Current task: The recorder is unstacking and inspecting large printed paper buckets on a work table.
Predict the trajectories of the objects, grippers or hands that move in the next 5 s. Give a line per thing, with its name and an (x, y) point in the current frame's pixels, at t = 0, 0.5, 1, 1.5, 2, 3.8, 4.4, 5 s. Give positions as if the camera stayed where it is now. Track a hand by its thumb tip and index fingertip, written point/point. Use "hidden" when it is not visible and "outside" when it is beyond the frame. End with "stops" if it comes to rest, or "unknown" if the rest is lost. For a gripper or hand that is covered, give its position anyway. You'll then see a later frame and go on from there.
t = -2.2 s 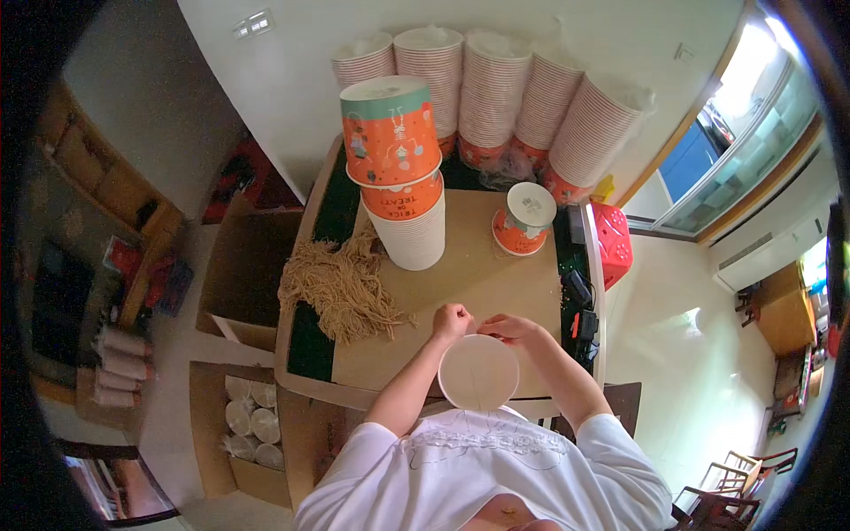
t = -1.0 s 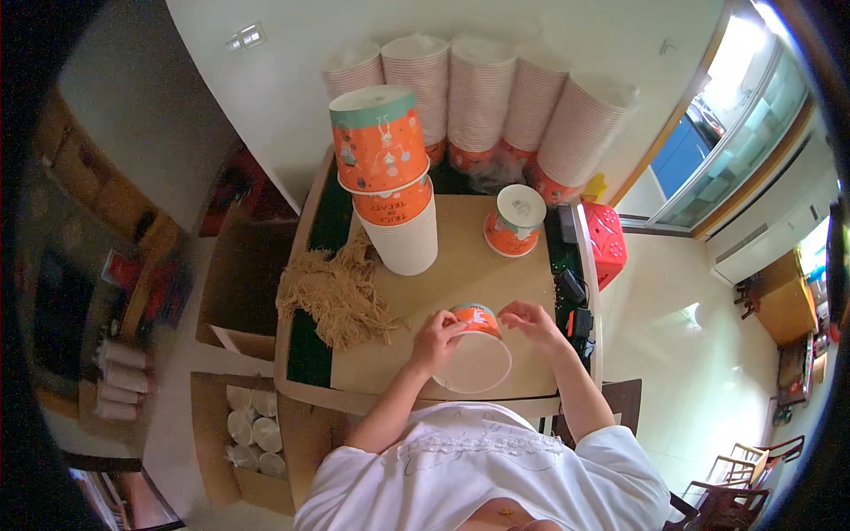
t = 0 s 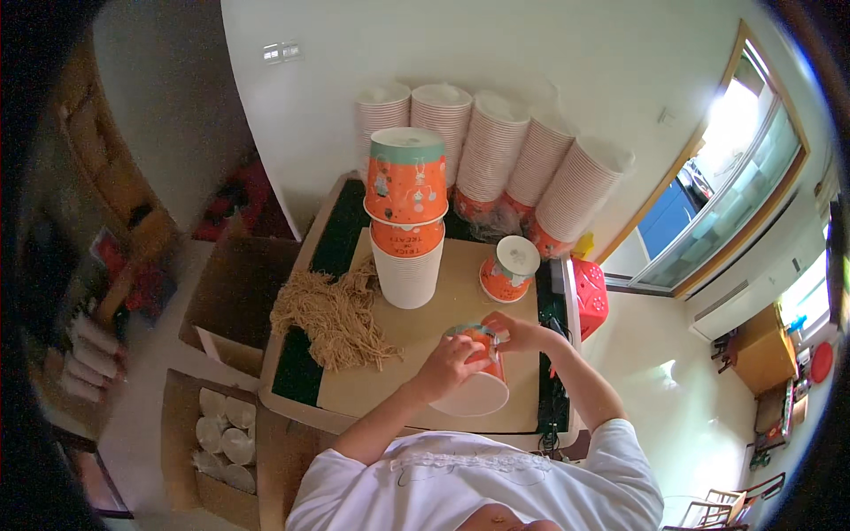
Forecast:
orange printed paper bucket with twine handle: (474, 370) (531, 258) (529, 251) (532, 248) (524, 247) (502, 368) (463, 294) (487, 315)
left hand: (475, 373)/(489, 363) (451, 357)/(455, 345) (454, 356)/(456, 352) (493, 300)/(491, 296) (484, 251)/(495, 249) (497, 345)/(499, 335) (488, 341)/(490, 331) (494, 370)/(506, 356)
right hand: (494, 348)/(485, 325) (566, 281)/(568, 255) (560, 273)/(559, 256) (564, 267)/(565, 257) (556, 248)/(561, 220) (514, 298)/(510, 290) (526, 293)/(524, 285) (536, 286)/(534, 282)

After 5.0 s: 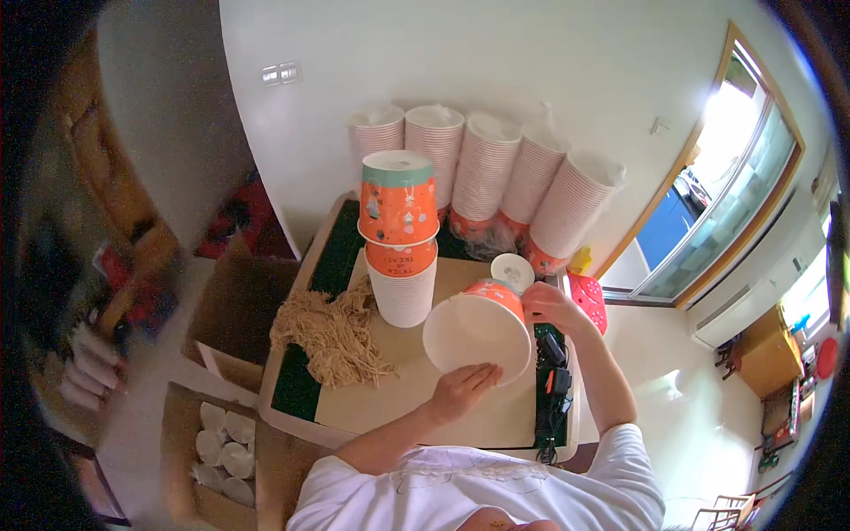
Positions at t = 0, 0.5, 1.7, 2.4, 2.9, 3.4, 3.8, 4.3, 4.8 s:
orange printed paper bucket with twine handle: (479, 332) (493, 322) (515, 272) (506, 276) stops
left hand: (486, 386)/(498, 372) (499, 379)/(501, 359) (488, 339)/(491, 321) (489, 335)/(487, 311) (490, 335)/(489, 312) (490, 334)/(488, 312) (487, 331)/(486, 312) (489, 327)/(488, 321) (495, 334)/(492, 330)
right hand: (528, 303)/(526, 299) (534, 322)/(535, 299) (543, 288)/(537, 278) (534, 292)/(527, 284) (533, 294)/(525, 287) (532, 293)/(525, 289) (530, 293)/(523, 290) (529, 295)/(520, 290) (520, 295)/(514, 288)

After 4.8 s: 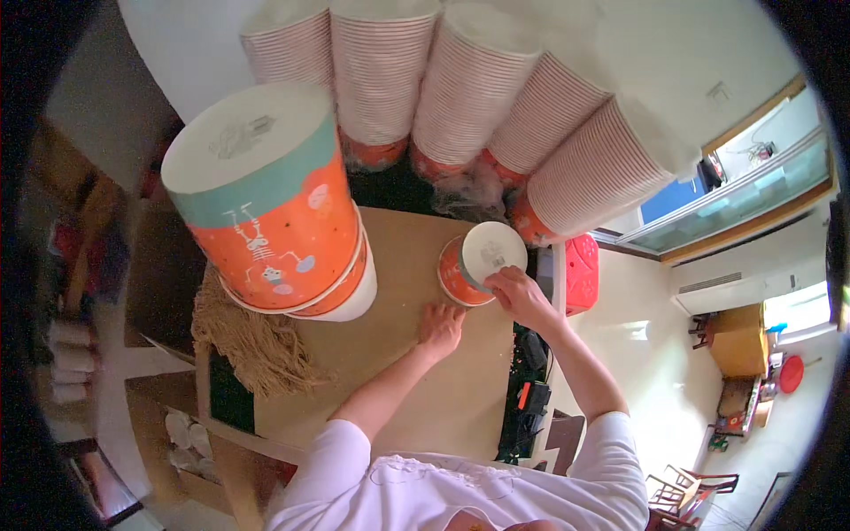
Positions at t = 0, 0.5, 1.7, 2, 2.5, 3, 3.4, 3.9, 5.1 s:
orange printed paper bucket with twine handle: (483, 263) (480, 263) (473, 277) stops
left hand: (460, 324)/(458, 316) (456, 331)/(459, 322) (423, 348)/(431, 335) (390, 368)/(393, 356) (283, 335)/(277, 327) (404, 350)/(404, 346) (429, 312)/(433, 313) (455, 329)/(465, 311) (447, 333)/(460, 311)
right hand: (501, 294)/(493, 283) (502, 287)/(496, 282) (495, 333)/(492, 322) (468, 356)/(463, 349) (477, 268)/(470, 254) (514, 296)/(513, 293) (503, 287)/(502, 287) (485, 299)/(487, 300) (493, 294)/(492, 293)

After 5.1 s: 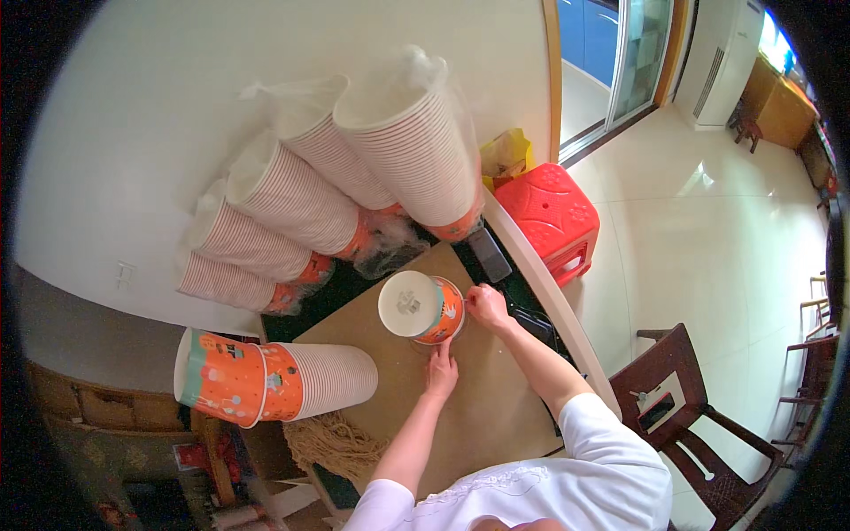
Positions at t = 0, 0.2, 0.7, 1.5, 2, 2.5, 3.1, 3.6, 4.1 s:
orange printed paper bucket: (220, 377) (220, 377) (220, 377) (220, 377) (210, 374) (187, 403) (229, 373) (252, 365) (292, 430)
left hand: (453, 360)/(448, 337) (454, 360)/(448, 336) (456, 364)/(451, 342) (241, 396)/(247, 393) (231, 379)/(236, 377) (184, 388)/(178, 381) (241, 369)/(225, 372) (280, 344)/(269, 345) (283, 389)/(286, 395)
right hand: (469, 302)/(470, 300) (473, 296)/(475, 292) (474, 302)/(476, 295) (294, 326)/(297, 325) (262, 317)/(262, 320) (215, 333)/(205, 314) (230, 391)/(225, 387) (243, 384)/(231, 376) (238, 390)/(227, 383)

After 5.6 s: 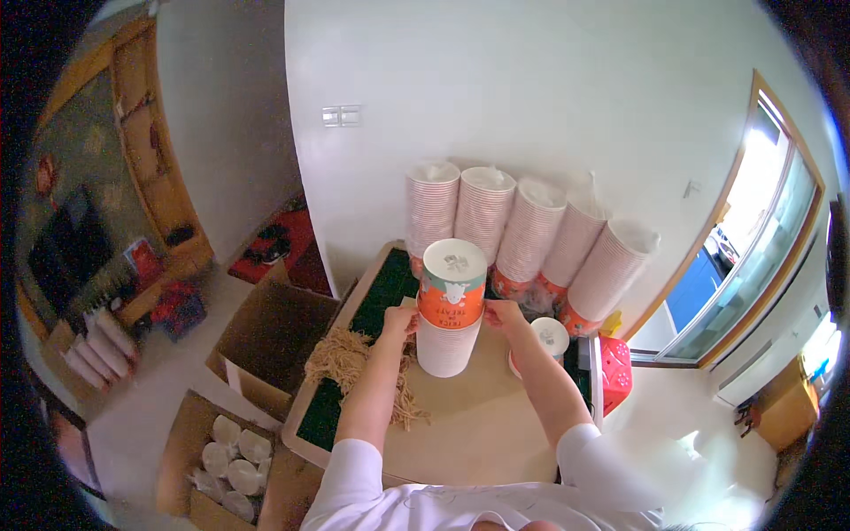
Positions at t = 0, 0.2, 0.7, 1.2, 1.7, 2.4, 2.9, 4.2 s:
orange trick-or-treat paper bucket: (452, 284) (449, 282) (474, 302) (488, 418) stops
piece of twine: hidden hidden hidden hidden (413, 417) (456, 457) (494, 453) (501, 443)
left hand: (417, 308)/(415, 312) (414, 307)/(412, 311) (428, 289)/(429, 287) (391, 427)/(391, 428) (408, 407)/(405, 407) (454, 461)/(452, 457) (470, 474)/(470, 471) (502, 443)/(502, 436)
right hand: (483, 299)/(483, 305) (481, 296)/(479, 302) (535, 279)/(526, 280) (510, 448)/(510, 443) (519, 444)/(514, 438) (461, 461)/(453, 459) (521, 435)/(514, 437) (518, 428)/(513, 408)

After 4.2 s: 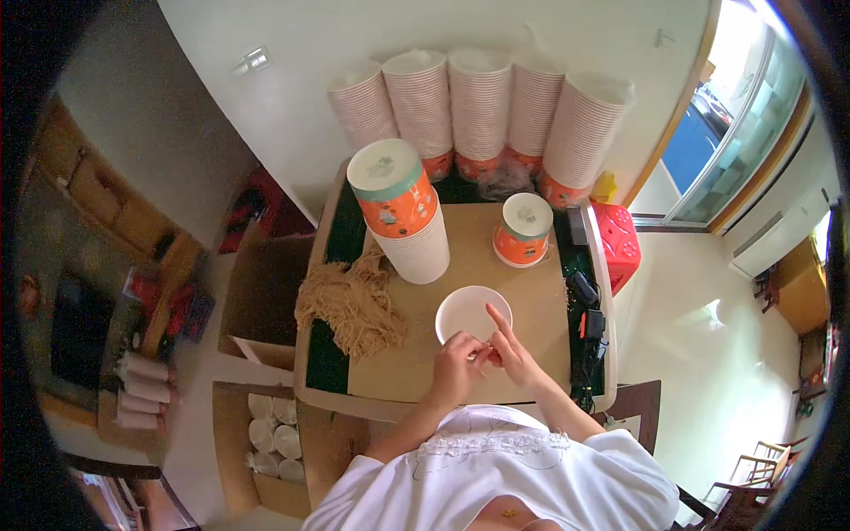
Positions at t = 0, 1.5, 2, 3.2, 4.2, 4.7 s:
orange trick-or-treat paper bucket: (473, 320) (473, 320) (473, 320) (486, 341) (502, 340) (514, 337)
piece of twine: (483, 353) (470, 354) (474, 351) (461, 326) (469, 332) (470, 341)
left hand: (487, 352)/(485, 344) (463, 340)/(462, 341) (461, 322)/(460, 327) (451, 318)/(459, 314) (466, 326)/(467, 322) (465, 321)/(469, 323)
right hand: (496, 334)/(490, 309) (473, 343)/(476, 343) (468, 327)/(470, 325) (463, 325)/(462, 326) (474, 328)/(474, 330) (465, 361)/(459, 357)

